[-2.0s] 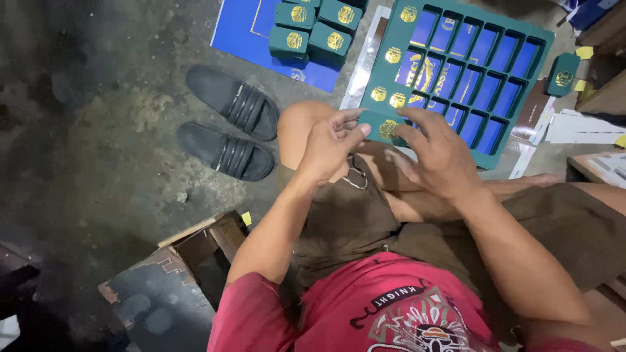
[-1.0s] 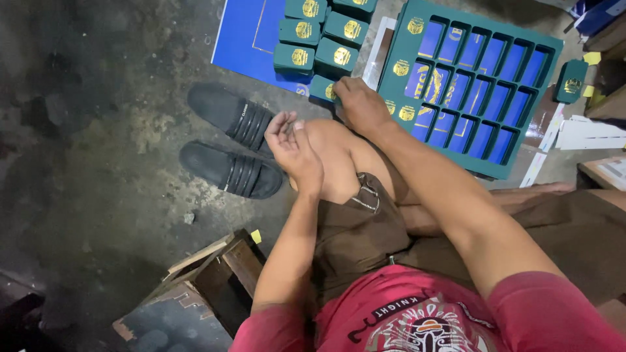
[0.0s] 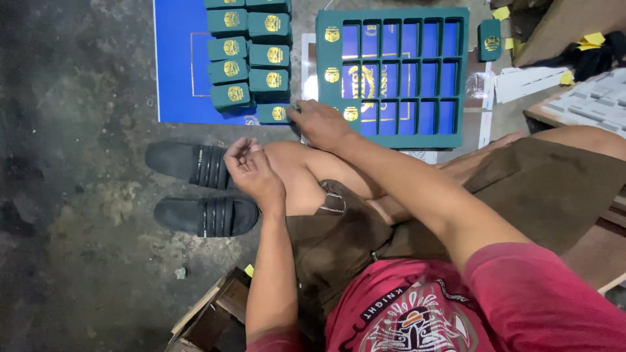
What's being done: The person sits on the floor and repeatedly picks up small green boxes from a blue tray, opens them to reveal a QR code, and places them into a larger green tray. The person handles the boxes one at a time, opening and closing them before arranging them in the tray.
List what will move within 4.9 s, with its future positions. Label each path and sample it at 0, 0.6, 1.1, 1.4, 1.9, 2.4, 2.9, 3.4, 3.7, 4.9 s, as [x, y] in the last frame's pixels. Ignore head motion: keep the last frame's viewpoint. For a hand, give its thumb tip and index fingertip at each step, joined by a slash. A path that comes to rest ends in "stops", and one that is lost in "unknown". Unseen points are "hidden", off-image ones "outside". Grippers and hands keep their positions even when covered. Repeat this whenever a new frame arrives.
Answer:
green die-cut grid sheets (tray-like stack): [393, 78] [393, 78] [393, 78] [393, 78] [398, 84] [399, 84] [399, 70] [404, 71] [410, 66] [412, 77]
left hand: [257, 147]/[244, 141] [347, 153]/[335, 97] [350, 157]/[335, 99] [340, 122]/[341, 98] [335, 122]/[339, 94] [350, 153]/[336, 93] [345, 151]/[333, 89] [341, 105]/[336, 110] [362, 104]/[342, 111] [359, 102]/[343, 107]
right hand: [302, 122]/[290, 113] [359, 131]/[362, 114] [361, 127]/[365, 118] [357, 129]/[364, 123] [361, 99]/[366, 112] [359, 106]/[359, 109] [357, 100]/[353, 101] [354, 97]/[349, 97] [359, 92]/[355, 99] [368, 91]/[368, 106]

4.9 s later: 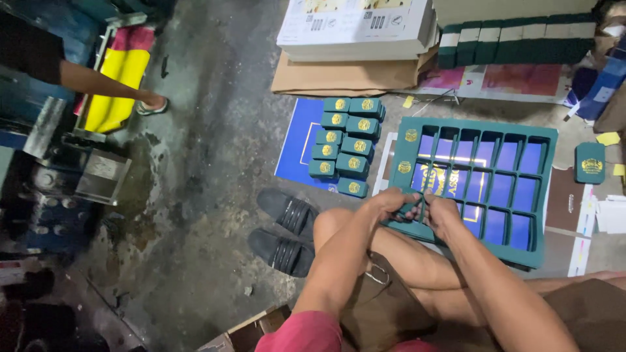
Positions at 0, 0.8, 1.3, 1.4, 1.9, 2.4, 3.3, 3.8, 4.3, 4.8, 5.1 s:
stack of green tags with gold logo and QR code: [411, 203] [402, 224] [404, 218] [410, 225] [439, 240] [431, 244] [442, 282] [443, 286] [445, 275] [435, 279] [441, 283]
left hand: [421, 197]/[410, 198] [412, 223]/[405, 220] [416, 221]/[412, 215] [420, 233]/[418, 222] [429, 216]/[432, 218] [426, 220]/[422, 217] [435, 251]/[432, 280] [435, 272]/[439, 263] [427, 242]/[438, 244] [430, 247]/[432, 246] [431, 250]/[440, 263]
right hand: [425, 188]/[423, 200] [416, 199]/[417, 207] [416, 215]/[418, 201] [420, 225]/[423, 212] [446, 249]/[451, 225] [443, 257]/[438, 240] [479, 284]/[470, 284] [490, 275]/[446, 283] [450, 287]/[454, 260] [451, 295]/[452, 275] [468, 294]/[465, 282]

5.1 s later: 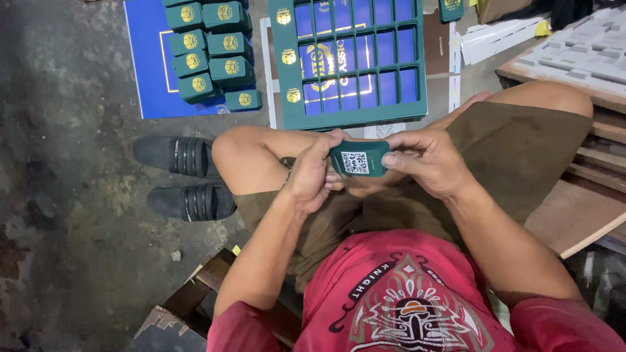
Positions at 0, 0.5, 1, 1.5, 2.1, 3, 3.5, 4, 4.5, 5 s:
stack of green tags with gold logo and QR code: [359, 159] [360, 170] [355, 177] [354, 177] [354, 177] [354, 177] [344, 164] [280, 164] [224, 100] [231, 103]
left hand: [340, 131]/[353, 141] [350, 135]/[358, 152] [354, 139]/[357, 154] [352, 144]/[354, 157] [352, 148]/[354, 157] [354, 146]/[358, 157] [322, 128]/[326, 150] [247, 158]/[253, 156] [187, 164]/[180, 155] [194, 151]/[189, 146]
right hand: [385, 158]/[380, 148] [400, 165]/[394, 164] [398, 170]/[396, 171] [396, 166]/[393, 168] [399, 163]/[392, 165] [396, 161]/[392, 164] [363, 164]/[353, 159] [297, 182]/[300, 165] [232, 117]/[228, 104] [243, 115]/[236, 102]

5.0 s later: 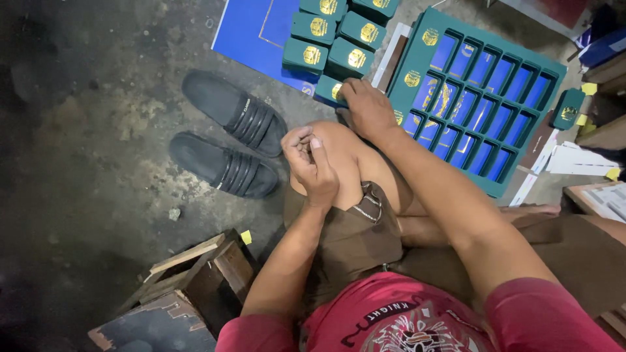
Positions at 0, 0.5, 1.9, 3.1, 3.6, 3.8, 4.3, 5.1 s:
stack of green tags with gold logo and QR code: [333, 92] [334, 91] [354, 105] stops
stack of green tags with gold logo: [428, 41] [428, 41] [442, 58] [452, 51] [454, 52] [459, 53] [458, 55] [472, 60]
green die-cut grid sheets (tray-like stack): [471, 105] [471, 105] [486, 121] [494, 114] [495, 112] [497, 113] stops
left hand: [314, 140]/[308, 130] [317, 139]/[315, 132] [428, 57]/[425, 52] [430, 52]/[423, 44] [429, 51]/[430, 42] [426, 51]/[430, 39] [419, 52]/[423, 40] [436, 58]/[449, 54]
right hand: [342, 112]/[347, 97] [350, 105]/[347, 99] [450, 59]/[442, 58] [458, 56]/[457, 57] [460, 48]/[466, 41] [463, 47]/[463, 41] [475, 52]/[472, 42] [486, 62]/[486, 56]

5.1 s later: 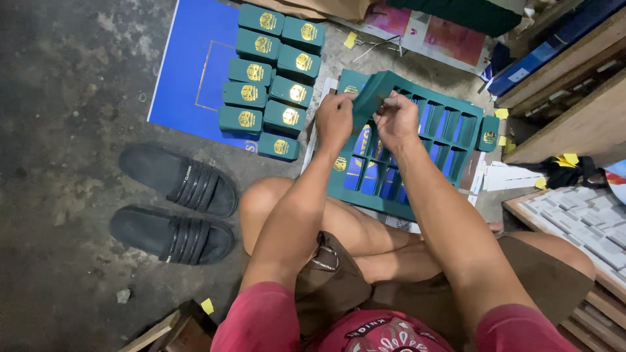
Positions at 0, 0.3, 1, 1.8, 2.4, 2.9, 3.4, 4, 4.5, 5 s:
stack of green tags with gold logo: [377, 100] [382, 100] [364, 96] [361, 93] [356, 89] [353, 89] [352, 94] [350, 97] [351, 100] [358, 98]
left hand: [346, 99]/[357, 96] [333, 101]/[339, 95] [333, 96]/[333, 89] [337, 91]/[341, 86] [338, 80]/[339, 78] [341, 79]/[338, 77] [336, 84]/[336, 80] [336, 85]/[338, 85] [337, 85]/[340, 88] [350, 83]/[348, 84]
right hand: [389, 101]/[388, 96] [394, 105]/[396, 102] [370, 101]/[370, 86] [364, 99]/[370, 87] [359, 93]/[364, 86] [365, 62]/[366, 69] [364, 70]/[362, 72] [360, 74]/[364, 79] [363, 83]/[363, 84] [367, 87]/[362, 101]

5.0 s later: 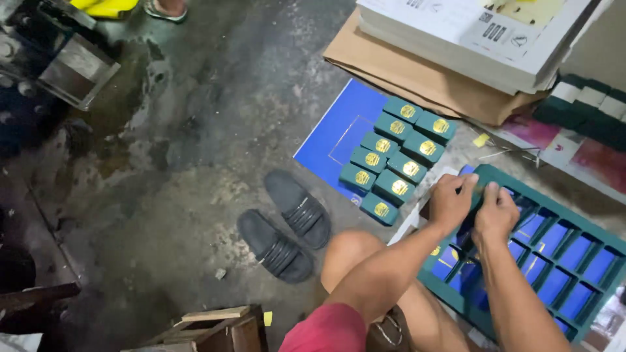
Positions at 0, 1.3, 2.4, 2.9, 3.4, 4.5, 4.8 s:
stack of green tags with gold logo: [478, 195] [474, 193] [467, 199] [467, 204] [475, 199] [482, 207] [473, 198]
left hand: [473, 180]/[471, 179] [470, 175]/[467, 180] [477, 169]/[472, 180] [473, 170]/[468, 184] [480, 194]/[478, 166] [469, 199]/[475, 190] [468, 198]/[474, 186]
right hand: [493, 186]/[485, 198] [486, 186]/[478, 194] [483, 189]/[478, 189] [484, 194]/[476, 193] [484, 188]/[478, 195] [492, 178]/[476, 181] [491, 177]/[479, 181]

